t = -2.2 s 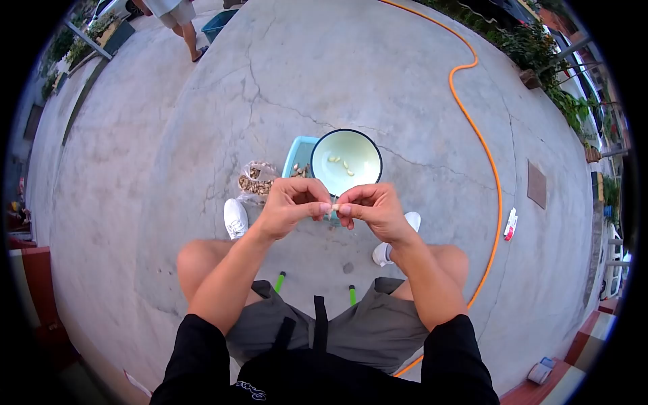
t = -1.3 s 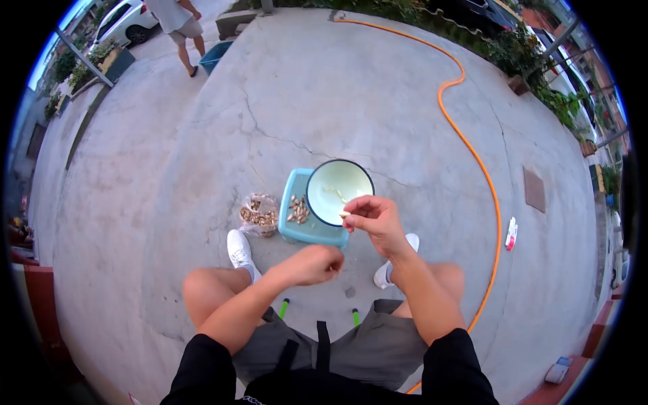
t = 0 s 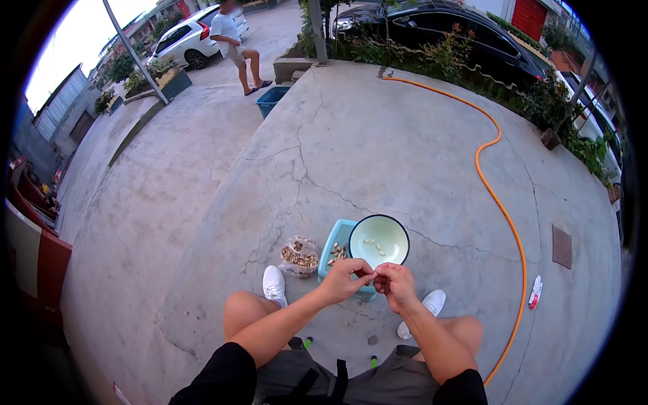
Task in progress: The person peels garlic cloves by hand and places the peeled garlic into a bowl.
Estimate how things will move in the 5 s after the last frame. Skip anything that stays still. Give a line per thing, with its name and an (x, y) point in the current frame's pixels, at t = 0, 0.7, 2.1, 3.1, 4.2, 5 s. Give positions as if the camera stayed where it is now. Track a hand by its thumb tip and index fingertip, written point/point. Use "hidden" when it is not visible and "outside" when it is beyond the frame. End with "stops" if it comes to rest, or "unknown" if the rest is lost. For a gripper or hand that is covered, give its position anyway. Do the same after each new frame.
left hand: (371, 276)/(371, 273) (372, 268)/(373, 264) (377, 304)/(376, 298) (372, 272)/(372, 270) (369, 273)/(371, 270) (367, 266)/(367, 266)

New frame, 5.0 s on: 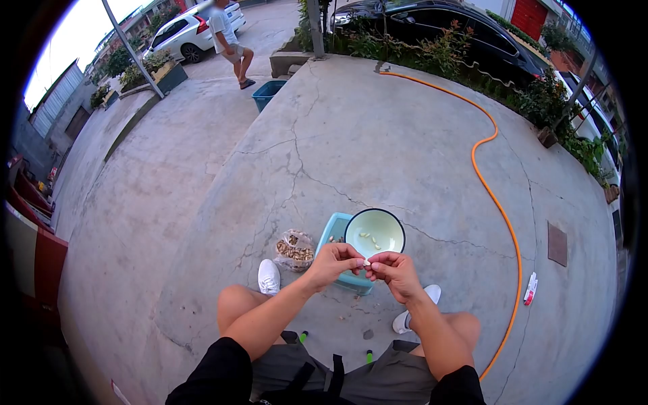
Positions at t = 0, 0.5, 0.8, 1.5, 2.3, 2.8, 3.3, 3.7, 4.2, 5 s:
garlic clove: (367, 263) (367, 265) (367, 263) (380, 256) (371, 256) hidden hidden hidden hidden hidden
left hand: (361, 259)/(362, 259) (363, 261)/(364, 261) (361, 259)/(362, 259) (366, 265)/(362, 274) (373, 295)/(365, 293) (362, 312)/(360, 305) (360, 316)/(360, 313) (360, 316)/(361, 316) (348, 327)/(350, 325) (326, 329)/(338, 324)
right hand: (373, 262)/(371, 260) (372, 264)/(370, 262) (374, 262)/(371, 259) (383, 248)/(379, 256) (378, 246)/(373, 248) (343, 286)/(342, 285) (352, 291)/(354, 288) (360, 293)/(361, 289) (350, 292)/(350, 285) (317, 254)/(318, 253)

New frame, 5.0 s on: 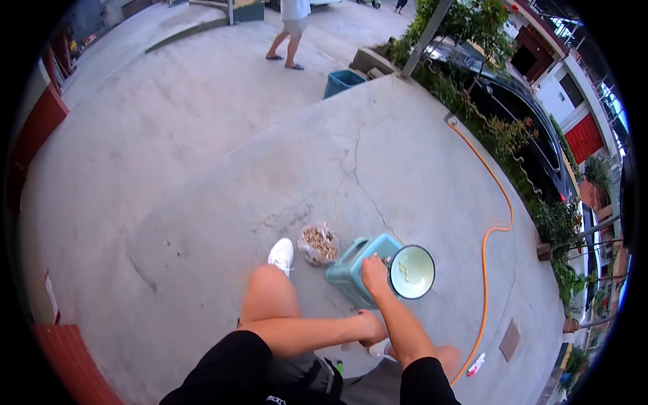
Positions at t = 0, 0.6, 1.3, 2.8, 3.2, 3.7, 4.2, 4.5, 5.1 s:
garlic clove: hidden hidden hidden (426, 304) (424, 276) (422, 267) (420, 274) (421, 290) (434, 308)
left hand: (362, 338)/(370, 335) (363, 333)/(380, 326) (368, 332)/(374, 329) (427, 298)/(428, 297) (424, 271)/(425, 268) (420, 259)/(420, 260) (419, 265)/(420, 266) (422, 280)/(422, 281) (422, 307)/(415, 314)
right hand: (365, 265)/(366, 264) (366, 266)/(366, 264) (371, 263)/(370, 260) (432, 303)/(428, 301) (401, 301)/(399, 301) (380, 283)/(382, 283) (378, 283)/(383, 280) (420, 294)/(420, 289) (440, 305)/(438, 303)

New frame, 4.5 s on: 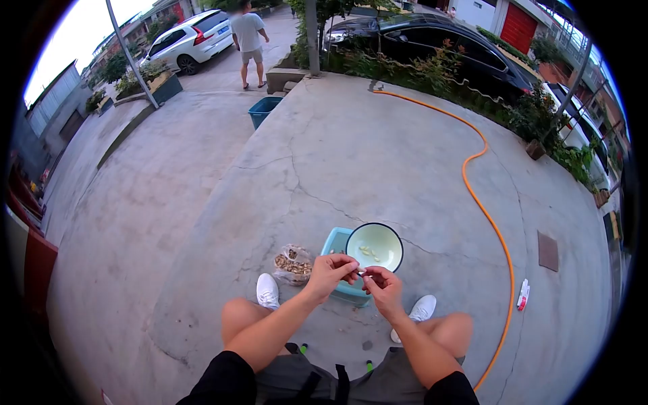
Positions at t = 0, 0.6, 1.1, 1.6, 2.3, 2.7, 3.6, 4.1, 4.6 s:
garlic clove: (361, 271) (391, 282) (377, 287) (371, 289) (370, 292) (368, 291) (371, 290) (371, 286) (375, 282)
left hand: (353, 261)/(356, 262) (379, 286)/(375, 295) (375, 282)/(376, 282) (369, 285)/(369, 285) (368, 287)/(368, 290) (367, 289)/(364, 291) (370, 288)/(367, 289) (370, 284)/(368, 284) (368, 282)/(370, 279)
right hand: (365, 275)/(364, 270) (395, 276)/(394, 274) (380, 286)/(379, 281) (373, 290)/(374, 284) (373, 292)/(374, 287) (371, 293)/(373, 288) (371, 291)/(373, 284) (378, 285)/(377, 280) (381, 282)/(378, 279)

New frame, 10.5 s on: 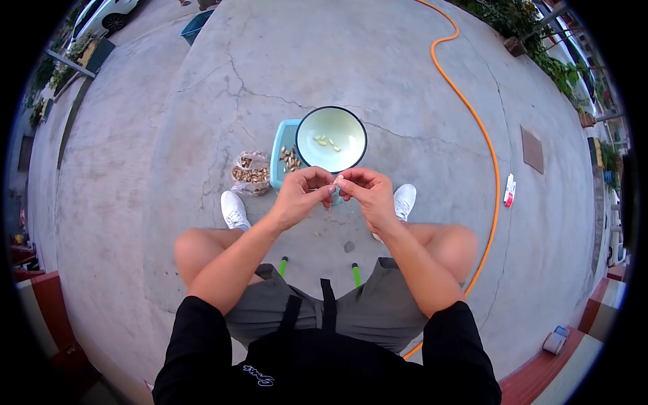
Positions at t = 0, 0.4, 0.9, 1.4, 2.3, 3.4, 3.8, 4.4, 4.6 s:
garlic clove: (336, 182) (337, 185) (336, 186) (338, 186) (336, 189) (333, 189) (346, 191) (349, 185) (350, 183)
right hand: (342, 179)/(341, 174) (342, 182)/(342, 180) (345, 183)/(343, 183) (348, 183)/(344, 181) (341, 186)/(339, 178) (338, 190)/(337, 187) (363, 189)/(362, 185) (352, 183)/(351, 180) (352, 182)/(351, 178)

